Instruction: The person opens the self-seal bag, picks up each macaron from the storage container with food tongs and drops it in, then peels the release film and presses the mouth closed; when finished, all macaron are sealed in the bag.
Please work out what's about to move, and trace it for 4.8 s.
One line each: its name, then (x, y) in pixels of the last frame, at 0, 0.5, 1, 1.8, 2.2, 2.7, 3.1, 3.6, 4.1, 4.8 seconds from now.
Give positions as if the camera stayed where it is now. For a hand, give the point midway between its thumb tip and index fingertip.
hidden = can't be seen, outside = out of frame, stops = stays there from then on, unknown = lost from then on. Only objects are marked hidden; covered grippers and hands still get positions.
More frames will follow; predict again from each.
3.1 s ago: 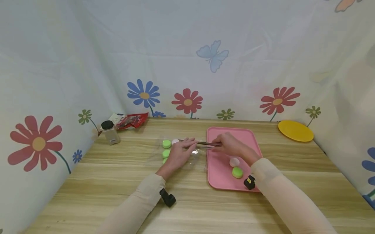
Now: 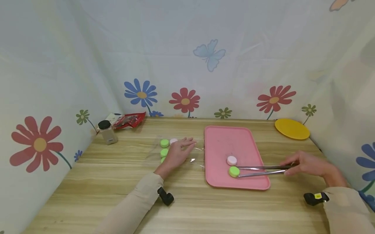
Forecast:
metal food tongs: (265, 170) (251, 157) (223, 150) (211, 151) (205, 150) (202, 149) (203, 149) (215, 148) (244, 147) (260, 160)
green macaron: (234, 172) (218, 157) (193, 150) hidden hidden hidden hidden hidden hidden hidden
right hand: (276, 168) (260, 157) (232, 152) (220, 150) (213, 150) (208, 150) (208, 150) (223, 149) (253, 149) (267, 159)

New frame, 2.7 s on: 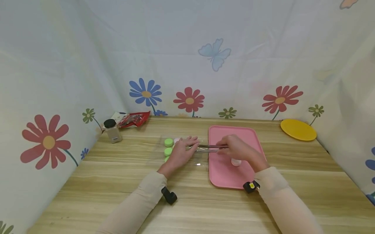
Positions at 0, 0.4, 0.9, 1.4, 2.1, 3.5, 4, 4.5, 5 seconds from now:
metal food tongs: (206, 149) (207, 149) (219, 148) (249, 147) (265, 161) (221, 156) (211, 158) (208, 157) (212, 157)
pink macaron: (236, 162) (236, 162) (236, 162) (236, 162) (236, 161) (192, 157) hidden hidden hidden
right hand: (212, 150) (212, 150) (228, 149) (258, 150) (272, 160) (227, 155) (218, 157) (214, 157) (220, 156)

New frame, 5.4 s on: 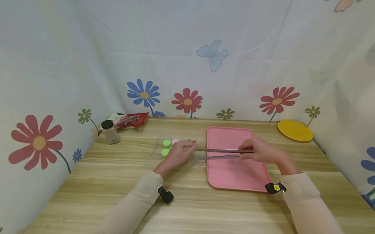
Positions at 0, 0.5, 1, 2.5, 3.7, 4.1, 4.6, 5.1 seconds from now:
metal food tongs: (226, 153) (250, 142) (275, 138) (276, 152) stops
clear self-seal bag: (180, 153) (181, 153) (181, 153) (181, 152) (181, 152) (184, 152) (185, 153) (180, 170)
green macaron: hidden hidden hidden hidden hidden (174, 149) (173, 150) (177, 172)
pink macaron: hidden hidden hidden hidden (179, 161) (179, 161) (179, 159) (191, 170)
pink macaron: (175, 142) (175, 142) (175, 142) (175, 142) hidden hidden hidden (166, 170)
left hand: (194, 144) (193, 144) (194, 144) (193, 144) (192, 139) (189, 133) (179, 141) (162, 151)
right hand: (233, 154) (260, 146) (281, 147) (247, 144) (190, 166) (189, 167) (192, 166) (201, 155)

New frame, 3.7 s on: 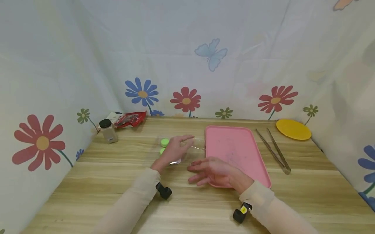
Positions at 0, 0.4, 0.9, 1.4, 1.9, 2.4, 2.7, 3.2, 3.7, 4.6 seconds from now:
clear self-seal bag: (179, 151) (182, 151) (183, 152) (178, 170) (180, 166) (180, 165) (180, 166) (179, 169) stops
green macaron: hidden (172, 149) (171, 150) (176, 172) (178, 168) stops
pink macaron: (178, 161) (178, 161) (177, 159) (189, 169) (191, 164) (188, 162) stops
left hand: (191, 138) (187, 133) (178, 140) (161, 151) (161, 148) (157, 149) (161, 145) stops
right hand: (188, 166) (187, 166) (190, 165) (199, 155) (196, 150) (199, 144) (199, 149) (168, 132) (162, 132) (161, 134)

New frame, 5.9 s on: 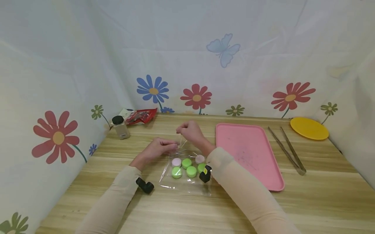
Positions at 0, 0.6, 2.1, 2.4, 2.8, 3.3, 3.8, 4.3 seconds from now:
thin release film strip: (179, 138) (189, 128) (236, 132) (239, 133) stops
left hand: (175, 145) (174, 145) (173, 144) (173, 144) (173, 144) (172, 143) (171, 135) (169, 132)
right hand: (175, 130) (191, 118) (244, 122) (249, 127) (237, 126) (208, 141) (205, 140) (207, 138)

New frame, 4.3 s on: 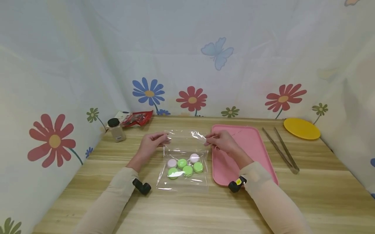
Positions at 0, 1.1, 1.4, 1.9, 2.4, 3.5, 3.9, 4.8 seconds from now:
left hand: (165, 134) (163, 133) (164, 135) (164, 136) (164, 139) (164, 142) stops

